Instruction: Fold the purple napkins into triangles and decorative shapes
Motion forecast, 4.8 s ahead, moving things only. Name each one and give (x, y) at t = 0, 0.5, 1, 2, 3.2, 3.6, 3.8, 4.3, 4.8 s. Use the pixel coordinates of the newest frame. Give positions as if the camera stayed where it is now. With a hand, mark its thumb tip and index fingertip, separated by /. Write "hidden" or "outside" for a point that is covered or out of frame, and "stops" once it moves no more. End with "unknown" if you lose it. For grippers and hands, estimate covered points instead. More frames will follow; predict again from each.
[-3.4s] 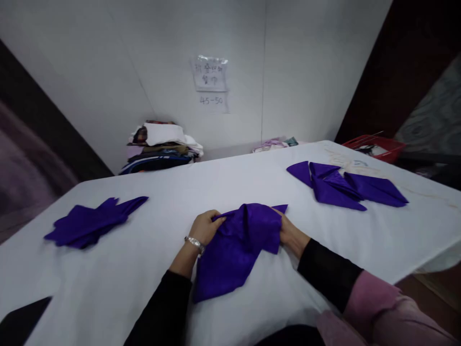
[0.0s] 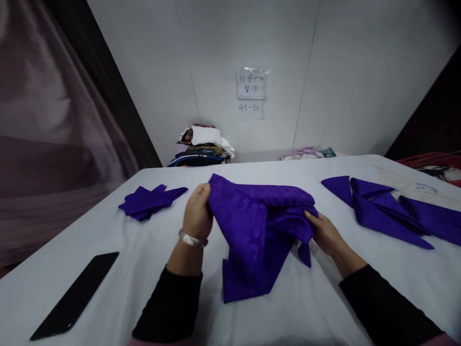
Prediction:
purple napkin: (258, 229) (246, 227) (250, 235) (252, 184) (257, 228) (256, 225) (259, 230) (248, 229) (238, 223)
left hand: (213, 185)/(213, 192) (181, 192)/(185, 192) (216, 214)/(198, 202) (173, 132)/(173, 140) (205, 245)/(206, 230) (213, 273)/(216, 244) (201, 260)/(213, 243) (189, 280)/(201, 272) (187, 263)/(184, 250)
right hand: (303, 213)/(303, 216) (294, 185)/(296, 174) (268, 313)/(251, 282) (299, 140)/(293, 145) (313, 271)/(293, 266) (311, 265)/(298, 266) (317, 269)/(305, 271) (292, 205)/(288, 208) (240, 184)/(241, 186)

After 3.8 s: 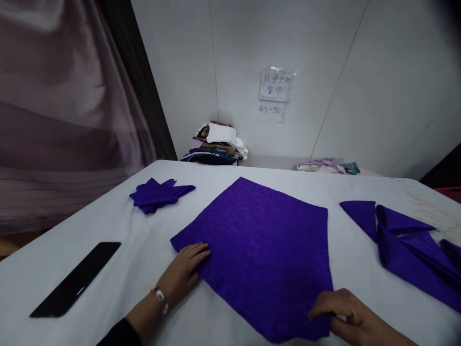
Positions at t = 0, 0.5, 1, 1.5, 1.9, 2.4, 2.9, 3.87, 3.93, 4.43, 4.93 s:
purple napkin: (261, 250) (244, 252) (235, 232) (236, 225) (237, 223) (239, 219) (247, 218) (246, 220) (242, 222) (253, 228) (256, 259)
left hand: (196, 268)/(211, 252) (180, 291)/(194, 284) (181, 271)/(181, 255) (174, 252)/(171, 245) (174, 250)/(172, 245) (177, 249)/(174, 241) (237, 247)/(230, 228) (236, 248)/(230, 226) (237, 248)/(231, 225) (236, 255)/(240, 252) (210, 282)/(211, 265)
right hand: (324, 320)/(309, 319) (304, 236)/(299, 236) (248, 191)/(249, 194) (245, 190)/(248, 192) (245, 190)/(248, 191) (237, 217)/(237, 208) (238, 246)/(239, 225) (328, 198)/(323, 197) (329, 201)/(324, 200) (338, 234)/(340, 240) unknown

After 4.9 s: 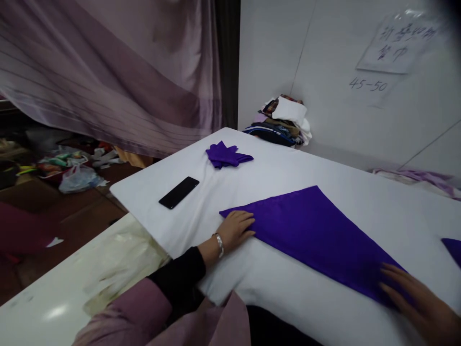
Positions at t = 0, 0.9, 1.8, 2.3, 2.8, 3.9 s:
left hand: (256, 234)/(258, 223) (224, 209)/(223, 215) (282, 278)/(282, 238) (249, 229)/(249, 208) (265, 225)/(262, 204) (261, 224)/(260, 207)

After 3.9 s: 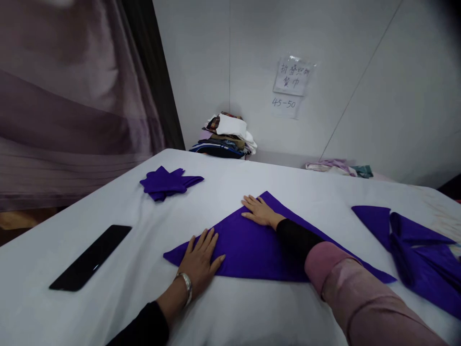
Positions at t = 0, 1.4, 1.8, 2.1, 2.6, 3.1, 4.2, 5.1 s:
left hand: (224, 256)/(219, 234) (234, 246)/(228, 227) (244, 247)/(239, 226) (243, 247)/(239, 225) (232, 247)/(240, 239) (232, 247)/(239, 237) (248, 248)/(241, 227) (232, 247)/(227, 228)
right hand: (242, 215)/(241, 201) (253, 248)/(254, 222) (281, 246)/(282, 224) (318, 236)/(319, 221) (277, 258)/(280, 230) (356, 246)/(357, 233) (345, 245)/(345, 231) unknown

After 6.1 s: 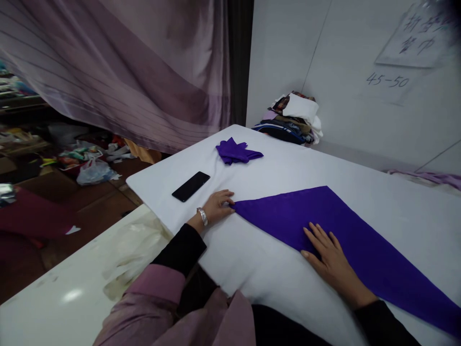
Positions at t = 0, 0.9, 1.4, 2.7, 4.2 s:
purple napkin: (333, 234) (327, 230) (328, 232) (315, 223) (306, 213)
right hand: (304, 252)/(302, 229) (304, 252)/(302, 230) (304, 252)/(302, 231) (277, 196)/(275, 200) (257, 202)/(254, 200)

